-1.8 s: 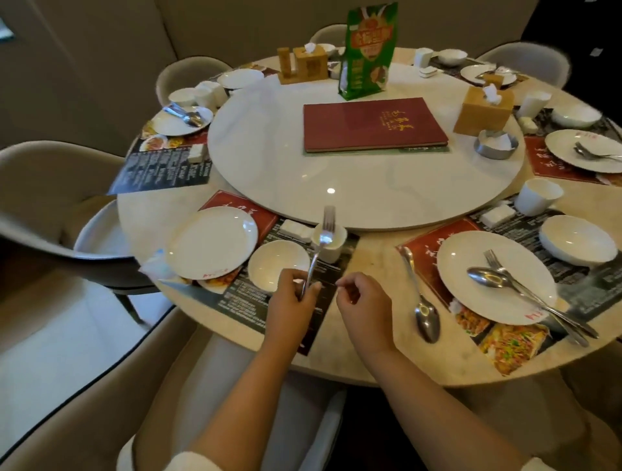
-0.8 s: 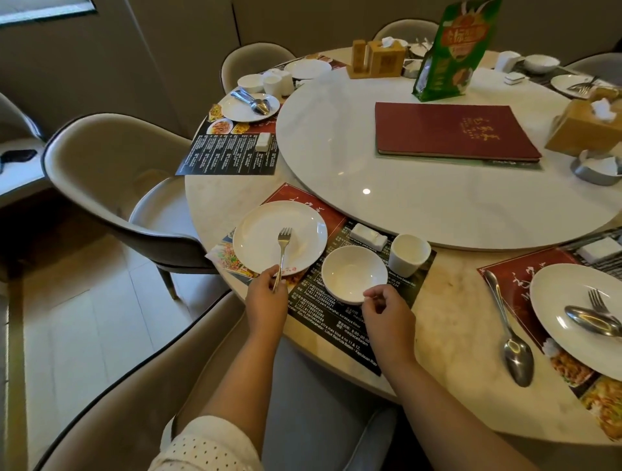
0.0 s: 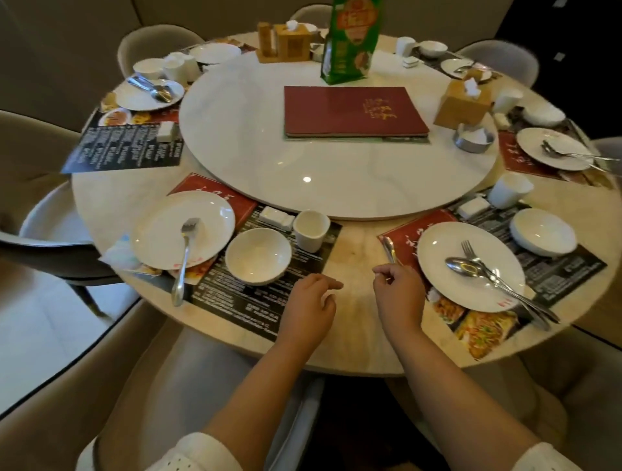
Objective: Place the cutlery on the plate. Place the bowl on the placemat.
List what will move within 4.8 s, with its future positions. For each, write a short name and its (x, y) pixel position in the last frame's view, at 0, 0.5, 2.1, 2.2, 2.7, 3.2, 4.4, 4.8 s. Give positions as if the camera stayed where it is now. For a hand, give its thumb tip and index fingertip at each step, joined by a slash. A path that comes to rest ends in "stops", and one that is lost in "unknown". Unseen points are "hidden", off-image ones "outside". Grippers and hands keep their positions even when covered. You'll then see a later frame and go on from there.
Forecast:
metal fork: (185, 258) (185, 258) (173, 243) (174, 244) (164, 251) (175, 232) stops
metal spoon: (391, 254) (390, 274) (194, 259) (194, 259) (194, 259) (157, 251) (168, 218) (168, 218)
left hand: (333, 293)/(342, 281) (353, 287)/(358, 261) (146, 262)/(152, 241) (147, 264)/(156, 243) (136, 274)/(141, 253) (67, 255)/(84, 243) outside/(8, 109) outside/(7, 85)
right hand: (380, 273)/(373, 267) (395, 292)/(397, 283) (209, 295)/(214, 271) (210, 295)/(214, 270) (210, 295)/(212, 271) (128, 274)/(132, 255) (37, 125)/(23, 114) (29, 109)/(27, 100)

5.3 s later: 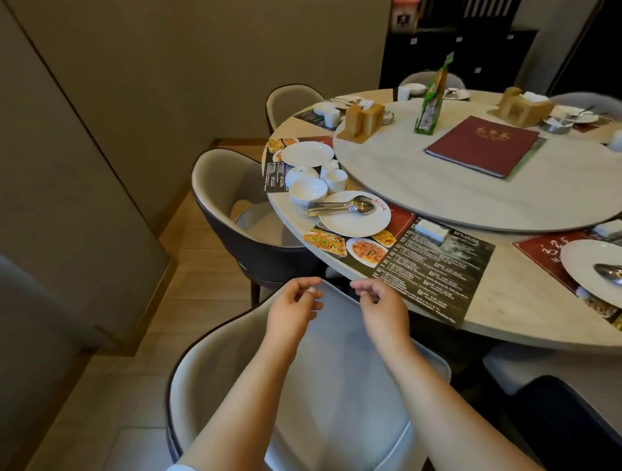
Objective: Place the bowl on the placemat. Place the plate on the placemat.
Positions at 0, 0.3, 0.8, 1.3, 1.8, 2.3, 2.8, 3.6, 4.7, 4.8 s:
white plate with red logo: (307, 154) (307, 154) (307, 154) (307, 154) (307, 154) (307, 154) (307, 154) (307, 154) (295, 149) (294, 148)
left hand: (311, 288)/(321, 280) (273, 276)/(283, 269) (224, 241)/(234, 236) (230, 205)/(238, 203) (252, 177)/(258, 175) (290, 159)/(297, 158) (296, 152)/(300, 151) (304, 149)/(311, 148) (276, 143)/(282, 138) (275, 141)/(281, 137)
right hand: (366, 294)/(350, 284) (327, 279)/(314, 270) (288, 265)/(279, 253) (273, 221)/(267, 213) (280, 192)/(276, 184) (315, 175)/(312, 166) (310, 175)/(308, 167) (316, 163)/(312, 155) (303, 153)/(307, 152) (302, 152)/(305, 151)

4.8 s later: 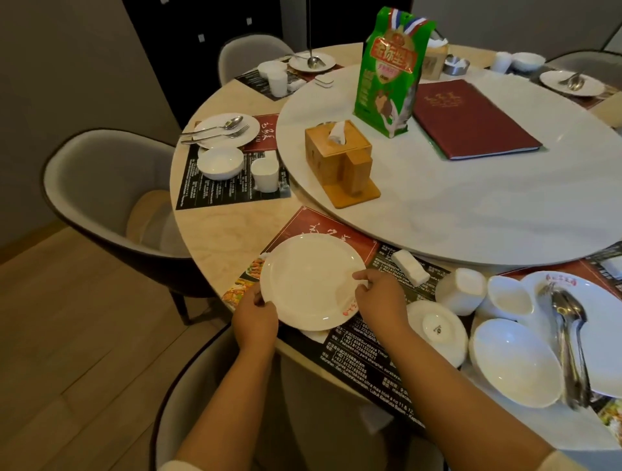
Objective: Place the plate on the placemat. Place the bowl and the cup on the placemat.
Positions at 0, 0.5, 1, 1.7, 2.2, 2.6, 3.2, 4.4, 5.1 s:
small white rectangular rest: (411, 268) (411, 268) (401, 260) stops
small white bowl: (437, 333) (437, 333) (437, 333) (423, 336) (412, 331) (412, 322) (399, 320) (390, 320) (390, 320)
small white cup: (461, 291) (461, 291) (461, 291) (461, 291) (461, 291) (461, 291) (461, 291) (469, 259) (451, 277)
left hand: (269, 301)/(263, 280) (273, 288)/(254, 272) (375, 266)/(375, 244) (388, 288)/(398, 271) (393, 322)/(403, 305) (381, 298)/(396, 291) (369, 299)/(368, 285) (425, 260)/(428, 258) (439, 259)/(442, 247)
right hand: (364, 285)/(354, 275) (362, 281)/(353, 272) (420, 265)/(411, 257) (416, 297)/(416, 279) (410, 368)/(409, 295) (404, 347)/(416, 283) (430, 325)/(422, 301) (477, 266)/(494, 239) (449, 291)/(465, 255)

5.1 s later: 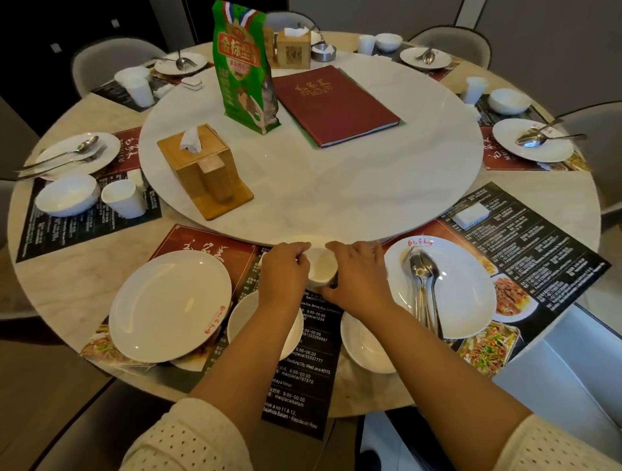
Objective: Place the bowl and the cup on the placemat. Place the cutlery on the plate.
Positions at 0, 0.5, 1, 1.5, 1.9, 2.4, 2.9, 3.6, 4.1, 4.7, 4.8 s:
metal spoon: (432, 293) (432, 293) (432, 293) (444, 299) (426, 259) (213, 293) (162, 325) (166, 333) stops
left hand: (300, 253)/(304, 240) (301, 258)/(306, 246) (375, 282)/(388, 277) (405, 282)/(417, 275) (419, 293)/(422, 299) (210, 324)/(208, 307) (161, 352)/(158, 334) (280, 302)/(287, 293) (390, 298)/(401, 292) (386, 292)/(394, 285) (381, 292)/(390, 285)
right hand: (314, 282)/(326, 242) (317, 285)/(329, 245) (444, 294)/(439, 289) (441, 296)/(447, 305) (416, 266)/(417, 274) (278, 298)/(267, 299) (254, 329)/(249, 320) (348, 306)/(338, 303) (424, 293)/(428, 303) (418, 269)/(421, 259) (416, 269)/(421, 255)

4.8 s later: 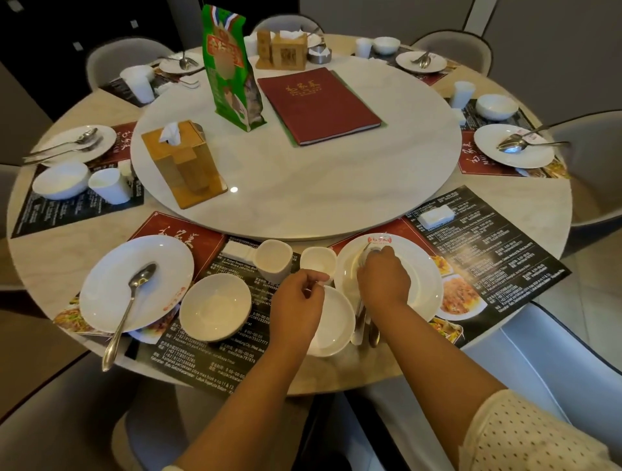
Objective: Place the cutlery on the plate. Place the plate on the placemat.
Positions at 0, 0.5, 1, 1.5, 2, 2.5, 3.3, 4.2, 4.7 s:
metal fork: (362, 296) (368, 268) (285, 245) (141, 282) (134, 288) (146, 283) (142, 302) stops
white plate with red logo: (390, 279) (390, 279) (390, 279) (390, 279) (390, 279) (390, 279) (390, 279) (383, 282) (409, 281)
left hand: (319, 280)/(327, 274) (318, 274)/(326, 267) (269, 269)/(288, 279) (127, 302)/(130, 305) (126, 308)/(128, 299) (127, 314)/(130, 298) (187, 302)/(190, 284) (379, 272)/(386, 265) (379, 279)/(369, 258)
right hand: (367, 263)/(374, 250) (366, 241)/(367, 246) (301, 241)/(290, 243) (203, 292)/(194, 294) (218, 303)/(215, 298) (244, 314)/(232, 303) (251, 309)/(240, 304) (440, 294)/(437, 288) (464, 284)/(457, 275)

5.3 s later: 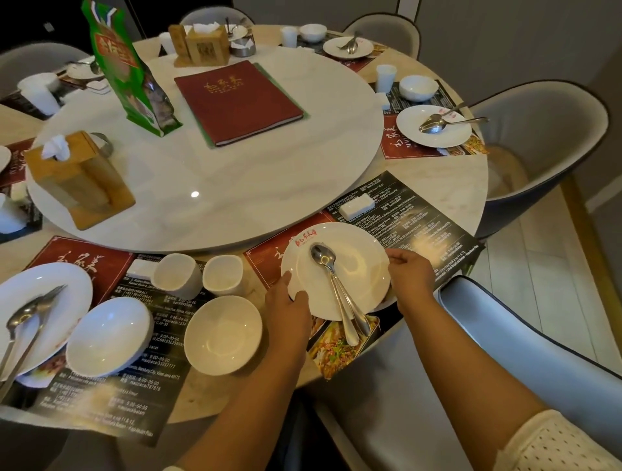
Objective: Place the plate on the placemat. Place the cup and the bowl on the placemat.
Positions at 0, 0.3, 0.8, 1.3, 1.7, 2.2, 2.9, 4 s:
small white cup: (224, 276) (224, 276) (224, 275) (255, 244) (373, 188) (387, 175) stops
small white bowl: (224, 335) (224, 335) (224, 335) (224, 335) (224, 335) (224, 335) (224, 335) (288, 282)
left hand: (302, 286)/(288, 268) (278, 282)/(273, 263) (194, 295)/(194, 280) (217, 257)/(218, 236) (343, 186)/(348, 169) (371, 173)/(372, 160) (322, 196)/(332, 187) (253, 281)/(249, 266)
right hand: (394, 266)/(386, 251) (343, 261)/(338, 249) (209, 301)/(216, 270) (240, 260)/(258, 225) (360, 197)/(386, 175) (378, 181)/(398, 164) (355, 212)/(359, 195) (321, 292)/(327, 271)

